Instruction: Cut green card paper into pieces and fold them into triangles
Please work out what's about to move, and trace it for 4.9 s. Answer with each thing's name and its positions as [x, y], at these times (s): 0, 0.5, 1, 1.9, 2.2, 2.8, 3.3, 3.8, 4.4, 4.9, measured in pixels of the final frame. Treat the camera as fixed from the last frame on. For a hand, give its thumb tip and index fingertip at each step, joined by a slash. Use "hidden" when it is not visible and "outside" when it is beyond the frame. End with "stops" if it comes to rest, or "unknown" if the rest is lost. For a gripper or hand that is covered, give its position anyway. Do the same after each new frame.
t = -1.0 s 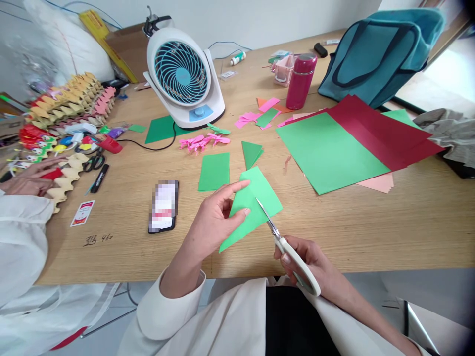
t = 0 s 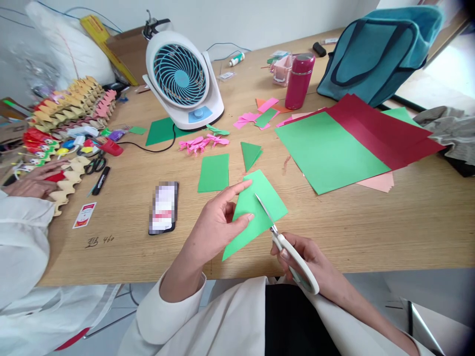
white-handled scissors: [284, 243] [283, 243] [279, 246] [278, 243] [278, 243] [278, 244] [280, 244] [281, 242] [281, 222] [347, 163]
green card paper piece: [252, 210] [255, 211] [252, 215] [253, 220] [251, 224] [253, 230] [252, 236] [255, 238] [251, 220] [242, 204]
right hand: [276, 251]/[278, 260] [274, 253]/[278, 261] [271, 254]/[275, 261] [271, 251]/[276, 262] [270, 252]/[274, 260] [269, 250]/[280, 261] [271, 250]/[278, 259] [274, 250]/[279, 256] [274, 226]/[281, 237] [344, 171]/[351, 168]

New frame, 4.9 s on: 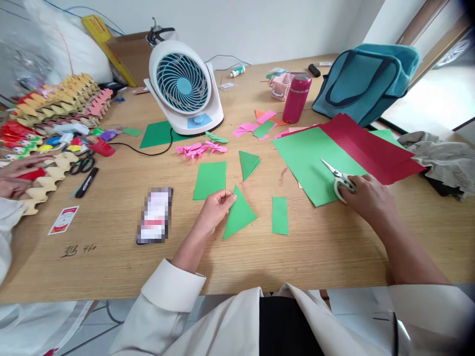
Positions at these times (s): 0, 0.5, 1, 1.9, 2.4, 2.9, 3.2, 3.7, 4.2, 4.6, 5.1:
green card paper piece: [239, 215] [243, 204] [242, 206] [242, 204] [241, 204] [240, 205] [240, 202] [242, 196] [240, 192] [239, 198] [240, 200]
small green card strip: [280, 216] [277, 212] [279, 196] [276, 181] [277, 153] [265, 130] stops
left hand: [241, 195]/[232, 203] [239, 190]/[232, 196] [238, 190]/[233, 197] [236, 190]/[231, 197] [235, 189]/[231, 197] [234, 189]/[231, 198] [234, 188]/[230, 196] [231, 186]/[225, 194] [227, 185]/[228, 192] [215, 181]/[229, 191] [228, 190]/[231, 189]
right hand: [338, 185]/[343, 182] [281, 224]/[277, 200] [281, 205]/[271, 195] [282, 178]/[279, 175] [281, 149]/[284, 153] [267, 123]/[272, 130] [260, 150]/[261, 156] [254, 188]/[255, 199] [254, 190]/[250, 197] [254, 199]/[251, 193] [258, 200]/[251, 189]

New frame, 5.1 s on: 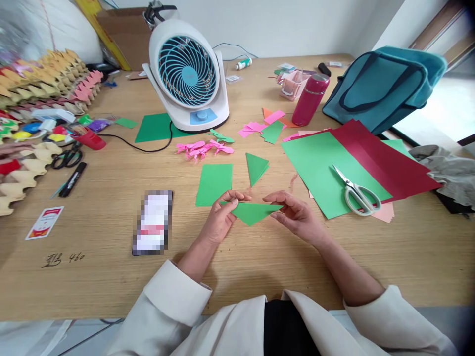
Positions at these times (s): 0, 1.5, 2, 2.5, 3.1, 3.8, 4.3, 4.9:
green card paper piece: [253, 212] [252, 214] [257, 208] [257, 215] [258, 217] [264, 226] stops
left hand: [240, 200]/[242, 199] [243, 200]/[241, 194] [261, 223]/[252, 196] [259, 225]/[256, 219] [260, 223]/[254, 220] [263, 234]/[262, 228] [265, 227]/[264, 230] [258, 218]/[258, 223]
right hand: [273, 213]/[265, 200] [272, 210]/[268, 205] [274, 205]/[272, 201] [270, 211]/[265, 208] [272, 215]/[267, 213] [277, 228]/[275, 233] [277, 226]/[277, 230] [277, 224]/[279, 229]

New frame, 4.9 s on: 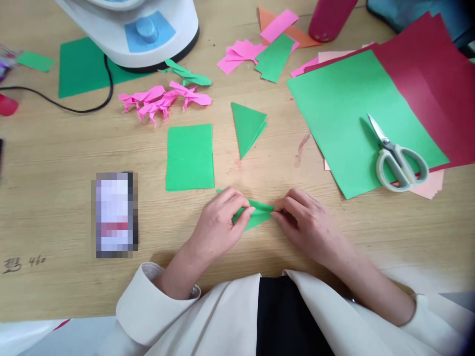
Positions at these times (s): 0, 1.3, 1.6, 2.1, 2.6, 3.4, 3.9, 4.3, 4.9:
left hand: [249, 208]/[249, 213] [245, 200]/[245, 205] [245, 200]/[245, 206] [245, 200]/[244, 206] [246, 199]/[244, 205] [245, 199]/[245, 204] [247, 199]/[244, 203] [237, 202]/[237, 204] [238, 200]/[235, 206]
right hand: [275, 212]/[278, 217] [283, 211]/[284, 212] [284, 210]/[285, 213] [293, 216]/[289, 216] [295, 224]/[273, 210] [291, 222]/[274, 209] [281, 220]/[265, 206] [280, 221]/[265, 207] [281, 224]/[263, 210]

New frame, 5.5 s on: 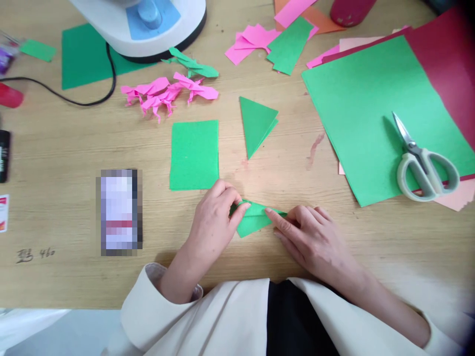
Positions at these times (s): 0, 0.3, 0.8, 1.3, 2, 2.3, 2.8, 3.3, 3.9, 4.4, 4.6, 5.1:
left hand: [244, 203]/[240, 209] [244, 203]/[239, 209] [240, 204]/[242, 203] [254, 233]/[262, 210] [255, 234]/[260, 212] [254, 234]/[261, 212] [254, 234]/[261, 211] [253, 235]/[263, 212] [253, 235]/[263, 212] [252, 234]/[265, 212] [251, 233]/[266, 212] [249, 234]/[269, 213]
right hand: [281, 229]/[268, 212] [275, 229]/[266, 210] [275, 227]/[266, 211] [276, 228]/[266, 211] [275, 228]/[266, 211] [275, 229]/[265, 211] [275, 229]/[265, 211] [280, 236]/[268, 218] [283, 238]/[275, 217] [287, 240]/[277, 217] stops

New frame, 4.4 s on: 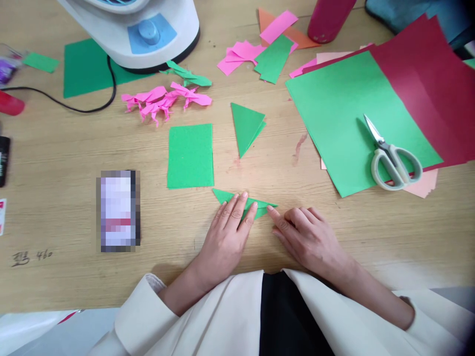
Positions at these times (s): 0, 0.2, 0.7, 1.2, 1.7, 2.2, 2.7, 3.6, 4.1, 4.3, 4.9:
left hand: [245, 227]/[257, 206] [245, 226]/[258, 206] [243, 227]/[261, 206] [244, 229]/[259, 206] [244, 230]/[264, 207] [267, 244]/[267, 213] [270, 247]/[270, 207] [267, 246]/[265, 206] unknown

